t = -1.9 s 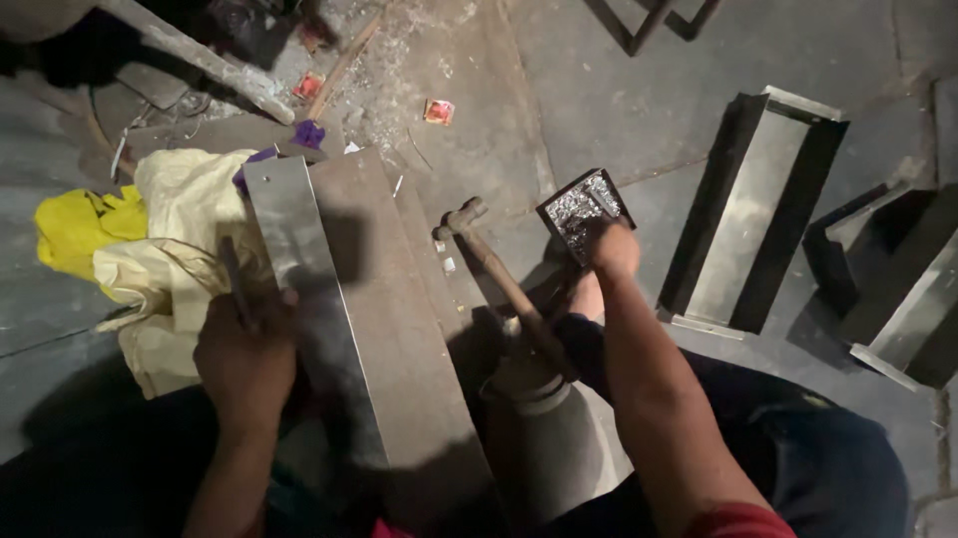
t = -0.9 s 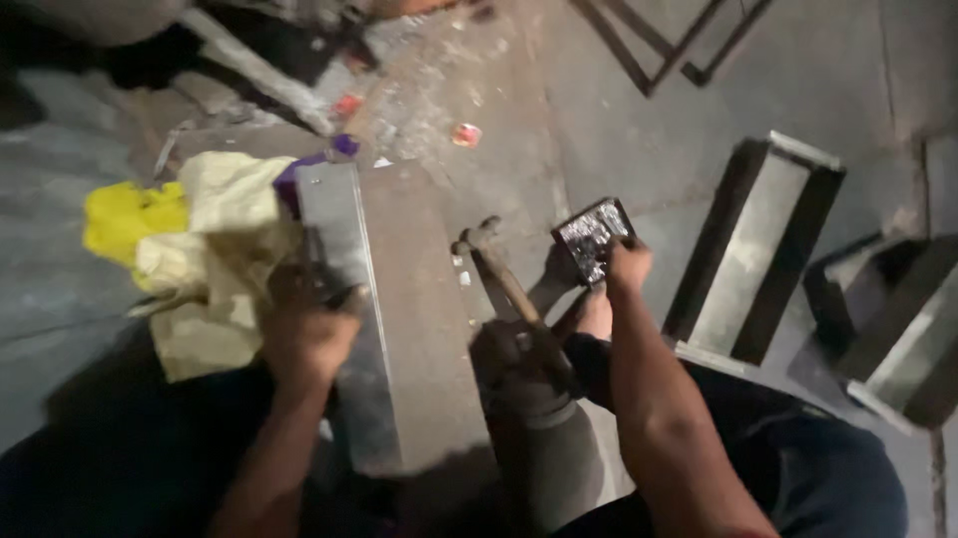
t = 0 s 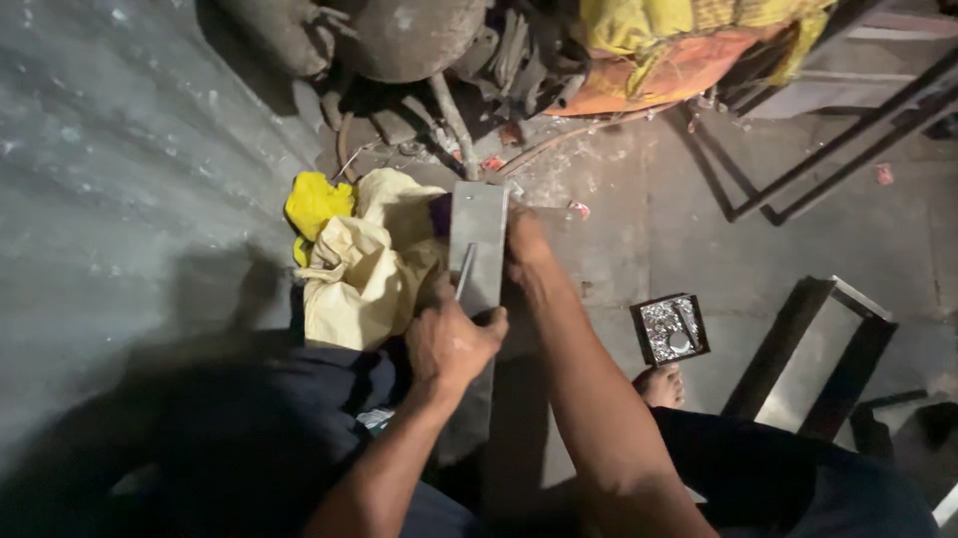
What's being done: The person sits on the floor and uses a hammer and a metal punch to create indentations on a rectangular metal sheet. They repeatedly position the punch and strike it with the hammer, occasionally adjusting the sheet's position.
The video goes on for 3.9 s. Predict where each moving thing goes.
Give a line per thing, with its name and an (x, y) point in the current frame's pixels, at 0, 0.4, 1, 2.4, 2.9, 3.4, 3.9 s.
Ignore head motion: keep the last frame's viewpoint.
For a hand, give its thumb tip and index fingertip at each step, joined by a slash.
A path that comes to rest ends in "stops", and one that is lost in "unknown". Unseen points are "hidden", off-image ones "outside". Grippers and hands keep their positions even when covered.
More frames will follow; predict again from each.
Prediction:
metal punch: (464, 275) (477, 274) (481, 277) (490, 274) (483, 280) (481, 279) (459, 270)
left hand: (501, 309)/(446, 266) (509, 316)/(453, 277) (512, 319)/(460, 275) (514, 321)/(463, 280) (509, 322)/(459, 292) (508, 322)/(460, 297) (488, 307)/(437, 282)
right hand: (497, 208)/(479, 204) (505, 213)/(491, 209) (522, 214)/(505, 214) (515, 186)/(504, 191) (502, 209)/(516, 208) (490, 217)/(515, 200) (465, 203)/(488, 183)

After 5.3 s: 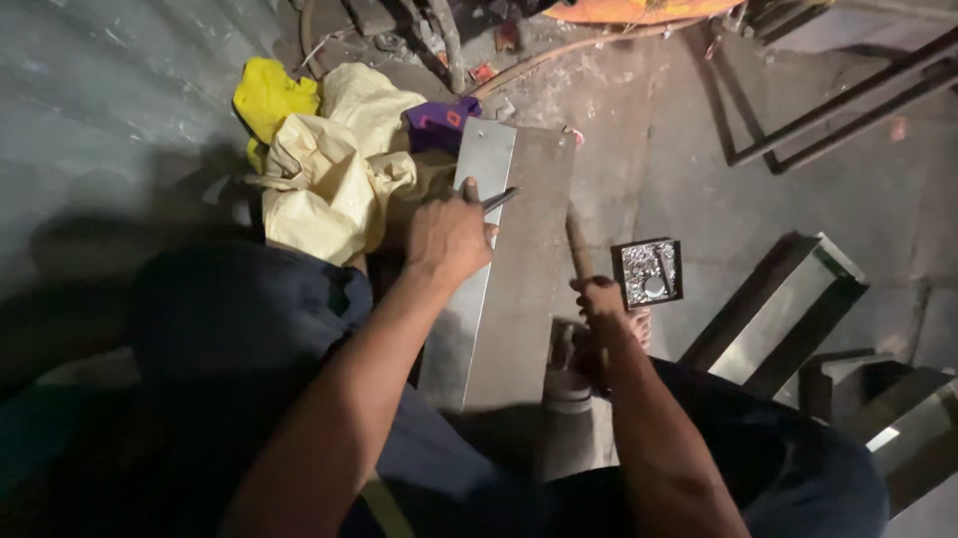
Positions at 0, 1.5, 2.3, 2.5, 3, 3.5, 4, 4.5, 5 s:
folded sheet-metal tray: (465, 266) (478, 246) (452, 231) (461, 179) (509, 103) (624, 10) (641, 178) (619, 292) (690, 230)
wooden-handled hammer: (584, 269) (612, 157) (618, 278) (604, 340) (624, 350) stops
metal punch: (495, 202) (505, 189) (456, 156) (461, 108) (596, 57) outside (699, 80) (717, 194) (731, 281)
left hand: (494, 231)/(467, 182) (504, 212)/(482, 200) (487, 197)/(430, 152) (494, 171)/(430, 93) (535, 117)/outside (642, 19)/outside (669, 286)/(672, 251) (610, 348)/(613, 345) (666, 254)/(729, 251)
right hand: (577, 291)/(582, 295) (603, 212)/(609, 211) (600, 285)/(604, 296) (610, 275)/(621, 271) (861, 209)/(931, 183) outside (758, 232)/(773, 199) (602, 244)/(689, 187) outside

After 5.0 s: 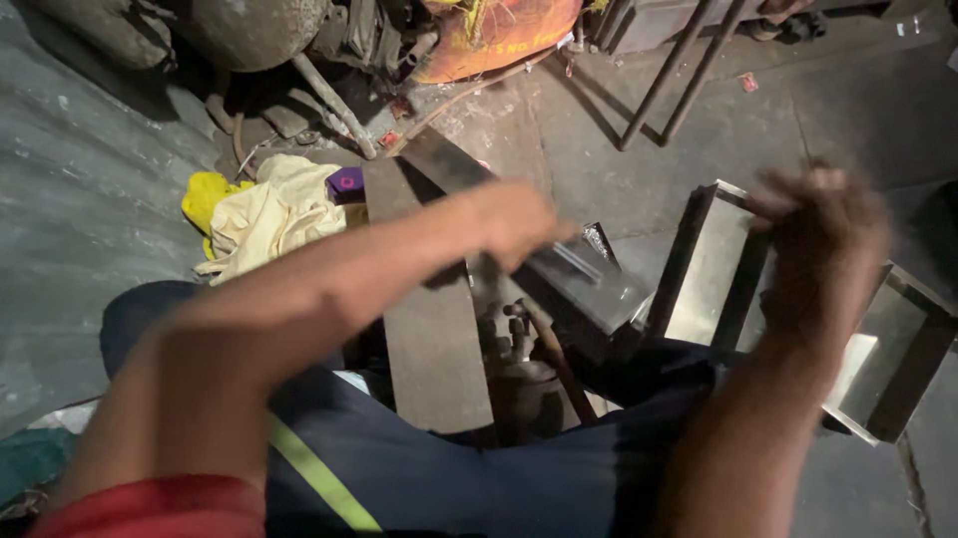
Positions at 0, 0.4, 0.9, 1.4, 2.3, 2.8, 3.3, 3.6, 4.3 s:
folded sheet-metal tray: (524, 232) (619, 42) (458, 217) (452, 126) (350, 294) (348, 297) (326, 294) (351, 295) (347, 284)
metal punch: (573, 262) (537, 268) (443, 284) (256, 259) (338, 251) (348, 250) (324, 242) (358, 245) (331, 233)
left hand: (510, 257)/(566, 238) (517, 23)/outside (436, 175)/(463, 159) (234, 239)/(215, 228) (368, 276)/(332, 276) (370, 272)/(338, 275) (345, 259)/(309, 263) (374, 268)/(343, 269) (357, 253)/(320, 240)
right hand: (824, 182)/(811, 175) (688, 169)/(632, 199) (560, 186)/(545, 180) (479, 105)/(491, 54) (366, 297)/(360, 285) (372, 318)/(387, 306) (445, 257)/(450, 257) (441, 258)/(444, 259) (413, 265)/(427, 242)

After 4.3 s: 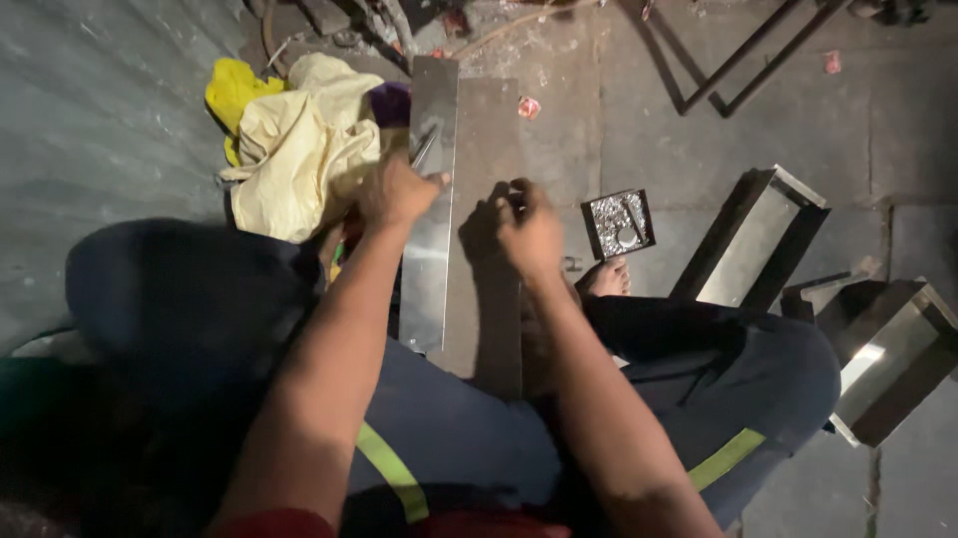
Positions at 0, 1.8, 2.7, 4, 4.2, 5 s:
folded sheet-metal tray: (428, 206) hidden (451, 234) stops
wooden-handled hammer: (575, 275) hidden (572, 291) (630, 169) (629, 179) (520, 137)
metal punch: (422, 149) hidden (391, 78) (404, 62) (401, 59) (445, 92)
left hand: (445, 176)/(408, 155) (577, 158)/(568, 151) (430, 93)/(423, 87) (440, 97)/(430, 87) (440, 98)/(432, 85) (445, 113)/(448, 87)

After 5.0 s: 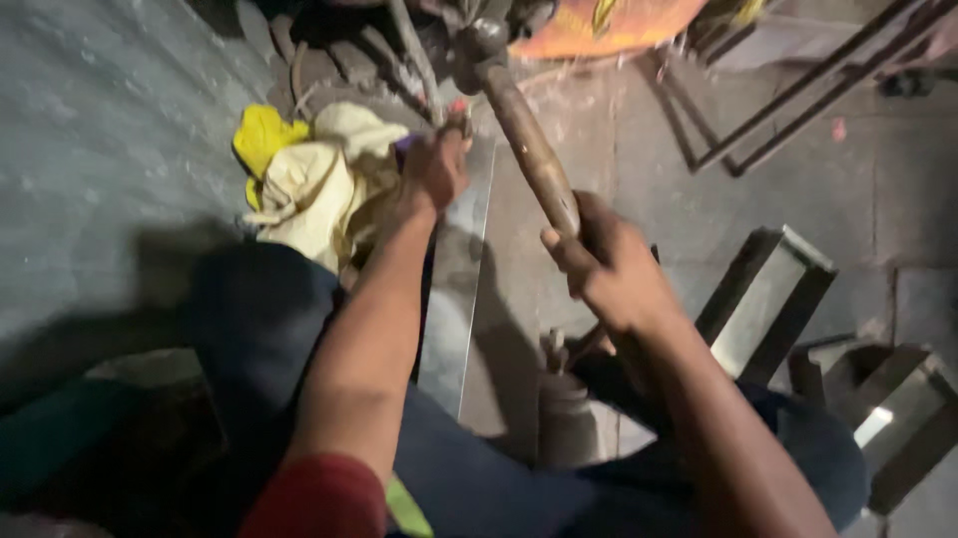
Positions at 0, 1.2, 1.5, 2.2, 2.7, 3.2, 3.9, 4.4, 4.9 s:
folded sheet-metal tray: (455, 269) (453, 271) (455, 255) (453, 226) (447, 235) (424, 251) (448, 236) (431, 236) (438, 235)
wooden-handled hammer: (546, 179) (614, 267) (578, 275) (566, 262) stops
metal punch: (461, 123) hidden hidden (393, 95) (413, 158) (426, 177) (447, 208) (393, 158) (383, 138)
left hand: (460, 144)/(464, 118) (465, 139)/(467, 122) (464, 124)/(454, 124) (419, 110)/(415, 133) (474, 204)/(425, 192) (447, 220)/(401, 202) (471, 253)/(432, 228) (459, 205)/(406, 196) (448, 177)/(401, 184)
right hand: (548, 232)/(555, 220) (590, 274)/(595, 280) (567, 292)/(576, 290) (622, 262)/(626, 259) (648, 259)/(653, 254) (673, 251)/(668, 251) (499, 124)/(486, 109) (471, 130)/(453, 122) (466, 135)/(452, 119)

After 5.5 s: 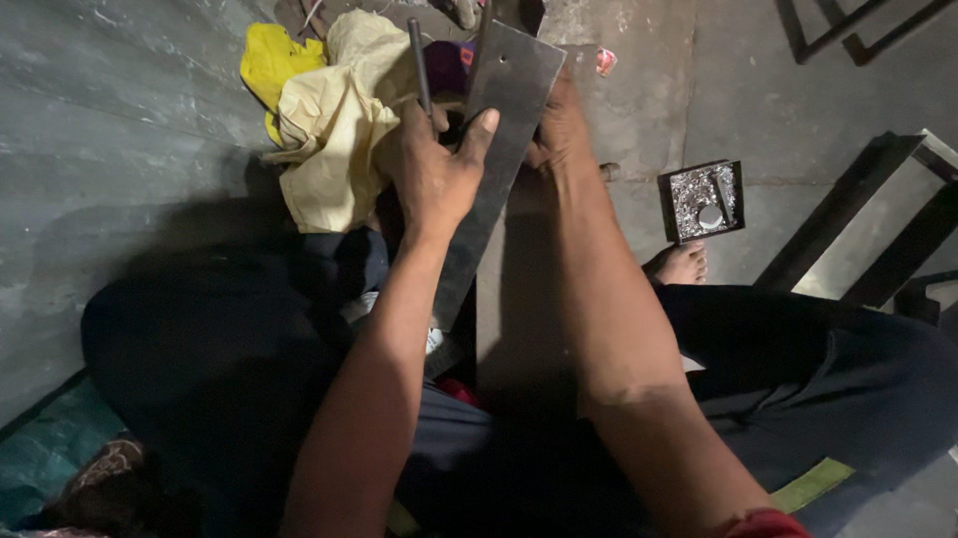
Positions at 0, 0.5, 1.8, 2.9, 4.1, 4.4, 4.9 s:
folded sheet-metal tray: (482, 179) (482, 180) (475, 193) (492, 208) (494, 210) (494, 220) (491, 226)
wooden-handled hammer: (611, 179) (611, 179) (611, 179) (611, 179) (609, 125) (555, 132) (545, 132)
metal punch: (421, 72) (421, 73) (411, 46) (459, 24) (445, 70) stops
left hand: (496, 116)/(444, 125) (494, 117)/(443, 127) (490, 91)/(438, 109) (496, 55)/(470, 69) (503, 100)/(468, 108) (494, 108)/(474, 120) (498, 96)/(471, 98)
right hand: (528, 60)/(510, 53) (525, 63)/(510, 55) (533, 72)/(504, 68) (513, 169)/(518, 170) (604, 170)/(615, 163) (560, 171)/(577, 156) (547, 141)/(568, 134)

